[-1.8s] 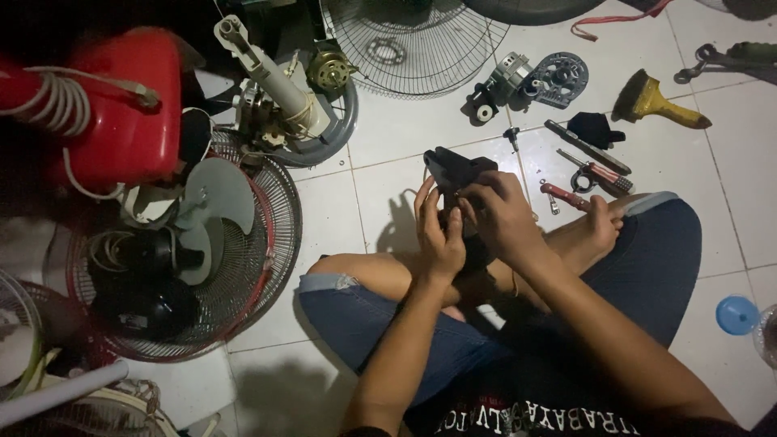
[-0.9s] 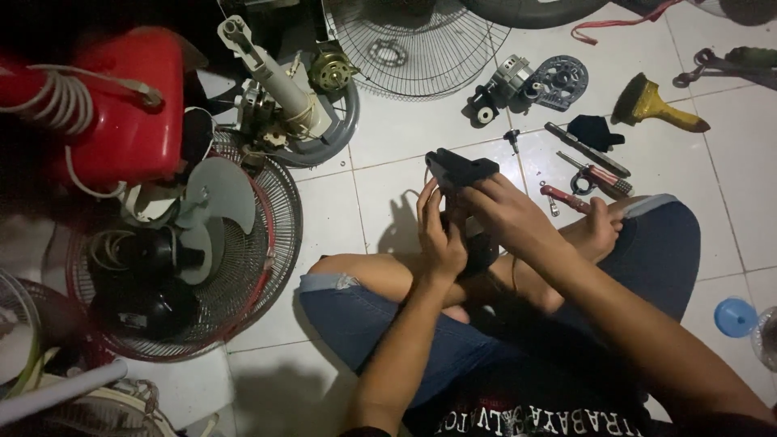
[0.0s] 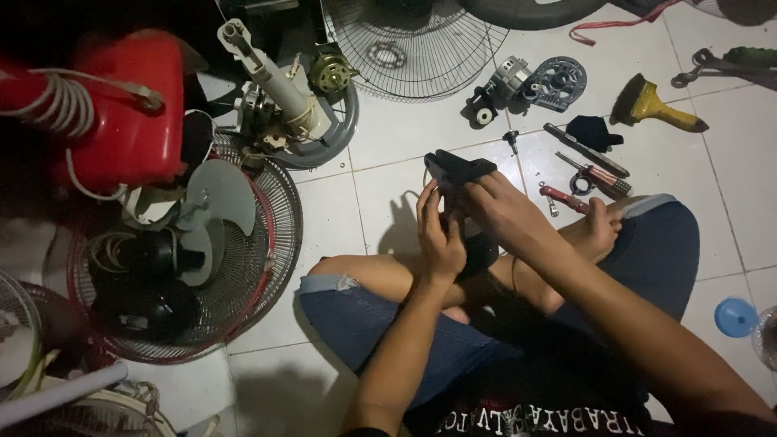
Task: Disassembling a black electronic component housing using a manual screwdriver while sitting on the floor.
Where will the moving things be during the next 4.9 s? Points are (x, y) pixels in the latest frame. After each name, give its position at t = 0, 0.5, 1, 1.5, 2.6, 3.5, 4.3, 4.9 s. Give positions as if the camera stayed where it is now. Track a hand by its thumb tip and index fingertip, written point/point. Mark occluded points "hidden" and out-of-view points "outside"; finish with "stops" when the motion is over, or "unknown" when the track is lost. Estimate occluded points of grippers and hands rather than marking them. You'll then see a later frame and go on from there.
black plastic component housing: (461, 202) (460, 214) (462, 214) (460, 219) (465, 224) stops
screwdriver with orange and clear handle: hidden (506, 202) (504, 204) (525, 201) (516, 253) (516, 252) (524, 252) (539, 255)
left hand: (449, 212)/(443, 185) (441, 207)/(427, 176) (445, 212)/(433, 186) (445, 224)/(443, 169) (455, 223)/(450, 181) (456, 217)/(449, 181) (463, 219)/(454, 181) (468, 228)/(459, 191)
right hand: (466, 206)/(461, 190) (526, 181)/(530, 175) (507, 216)/(513, 206) (534, 212)/(538, 196) (542, 277)/(544, 256) (546, 279)/(548, 258) (561, 294)/(560, 260) (587, 276)/(588, 254)

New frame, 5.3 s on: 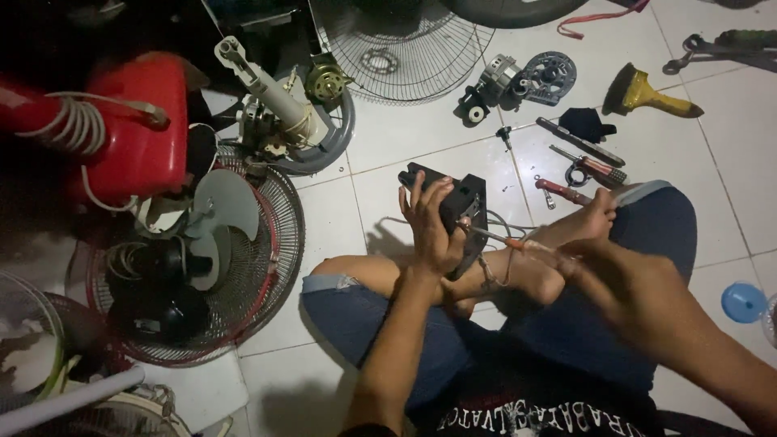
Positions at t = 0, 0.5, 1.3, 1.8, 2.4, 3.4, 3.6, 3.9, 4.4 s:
screwdriver with orange and clear handle: (524, 246) (527, 249) (519, 244) (516, 228) (513, 237) (508, 236) (508, 239) (501, 229) (500, 231)
left hand: (464, 221)/(450, 185) (466, 221)/(452, 186) (458, 223)/(446, 184) (449, 222)/(443, 178) (447, 222)/(442, 178) (435, 212)/(439, 181) stops
right hand: (569, 276)/(568, 258) (572, 278)/(567, 262) (561, 274)/(560, 243) (568, 265)/(555, 231) (555, 255)/(554, 239) (557, 249)/(545, 236) (554, 287)/(546, 234) (543, 276)/(526, 233) (553, 272)/(528, 241)

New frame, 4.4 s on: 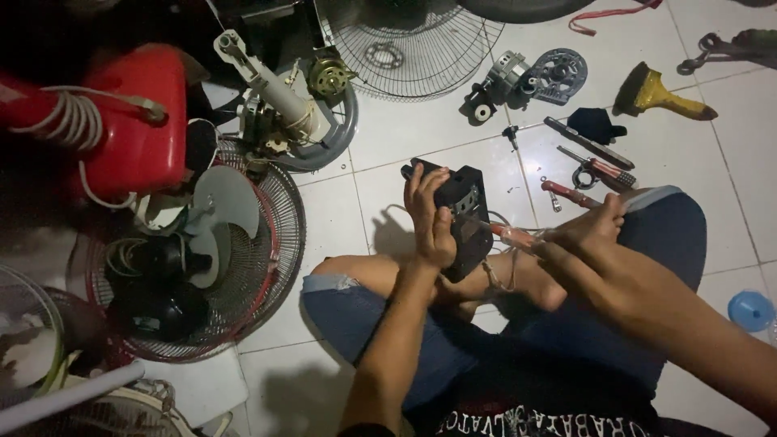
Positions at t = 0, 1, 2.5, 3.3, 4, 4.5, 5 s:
screwdriver with orange and clear handle: (511, 234) (510, 242) (518, 245) (514, 234) (514, 234) (518, 238) (556, 210)
left hand: (443, 208)/(447, 175) (443, 204)/(447, 172) (444, 213)/(450, 178) (438, 208)/(450, 175) (437, 209)/(447, 175) (441, 215)/(449, 178) (422, 215)/(430, 178)
right hand: (565, 277)/(541, 246) (571, 296)/(559, 248) (563, 268)/(555, 250) (547, 269)/(517, 233) (557, 277)/(537, 237) (535, 252)/(535, 243) (583, 239)/(565, 215)

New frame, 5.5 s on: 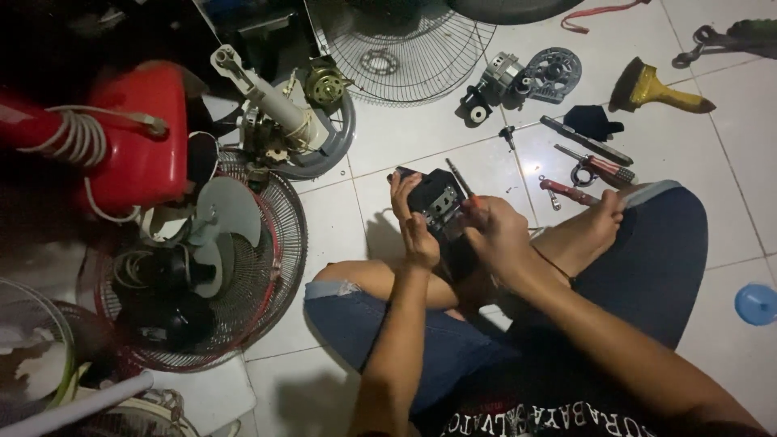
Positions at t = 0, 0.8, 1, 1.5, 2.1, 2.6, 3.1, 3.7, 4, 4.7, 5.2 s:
black plastic component housing: (444, 221) (442, 219) (441, 217) (440, 217) (438, 214) (438, 217) (443, 224) (457, 227) (458, 232) (449, 234) (447, 234)
screwdriver with orange and clear handle: (475, 206) (494, 185) (488, 179) (476, 191) (459, 216) (453, 221) (456, 230) (486, 210) (487, 205) (524, 243) (500, 268)
left hand: (411, 214)/(420, 177) (415, 215)/(421, 180) (415, 217)/(422, 178) (413, 219)/(420, 179) (417, 219)/(424, 177) (417, 221)/(426, 180) (437, 227)/(432, 183) (452, 241)/(445, 193) (451, 238)/(444, 196) (447, 229)/(430, 191) (440, 230)/(426, 193)
right hand: (455, 230)/(466, 209) (458, 221)/(471, 214) (448, 225)/(472, 217) (436, 229)/(453, 221) (448, 228)/(456, 219) (442, 226)/(450, 222) (448, 244)/(458, 239) (454, 237)/(474, 229) (459, 235)/(477, 228) (540, 283)/(535, 247) (529, 293)/(525, 273)

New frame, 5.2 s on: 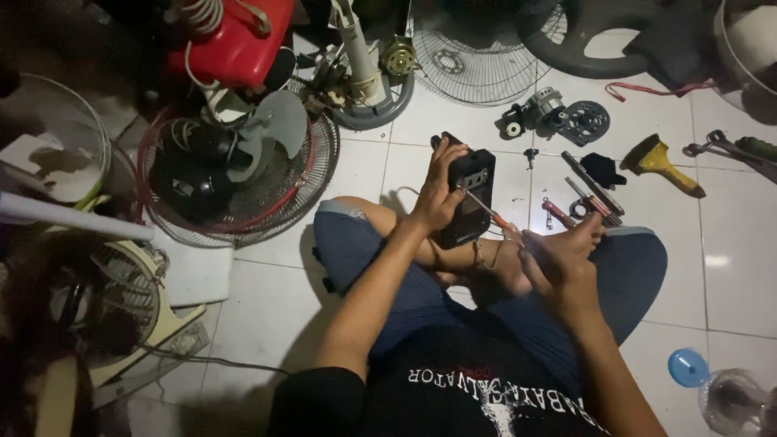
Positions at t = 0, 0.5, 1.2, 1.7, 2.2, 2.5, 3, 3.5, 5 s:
screwdriver with orange and clear handle: (506, 227) (507, 228) (509, 230) (512, 232) (516, 233) (517, 238) (526, 244) stops
left hand: (464, 190)/(466, 152) (465, 191)/(467, 152) (466, 195)/(471, 154) (468, 194)/(473, 154) (469, 201)/(474, 156) (473, 207)/(475, 162) (475, 207)/(477, 167) (478, 206)/(480, 169) (476, 211)/(480, 176)
right hand: (524, 253)/(525, 237) (521, 252)/(525, 234) (529, 246)/(525, 235) (532, 260)/(539, 237) (541, 258)/(546, 242) (551, 252)/(553, 248) (540, 271)/(550, 254) (538, 270)/(542, 267) (550, 275)/(557, 249)

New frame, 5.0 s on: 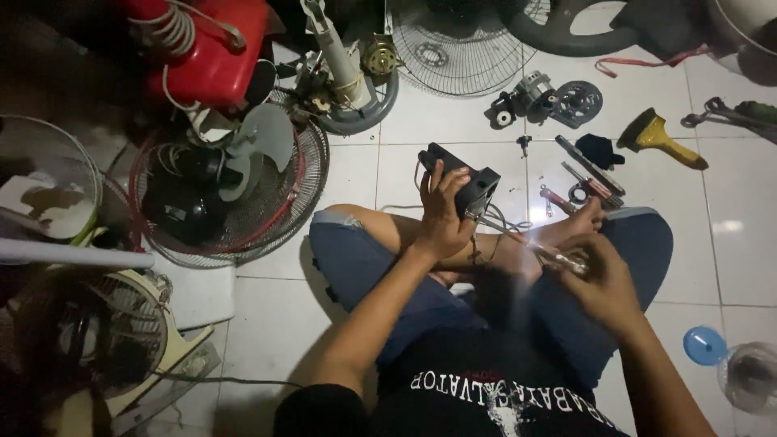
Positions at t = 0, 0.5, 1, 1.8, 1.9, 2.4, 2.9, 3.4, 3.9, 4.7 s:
right hand: (551, 272)/(555, 245) (575, 252)/(568, 282) (553, 280)/(550, 265) (559, 247)/(546, 264) (544, 281)/(556, 257) (539, 284)/(566, 254) (547, 266)/(553, 263) (567, 247)/(547, 278) (570, 251)/(557, 283) (532, 276)/(532, 269)

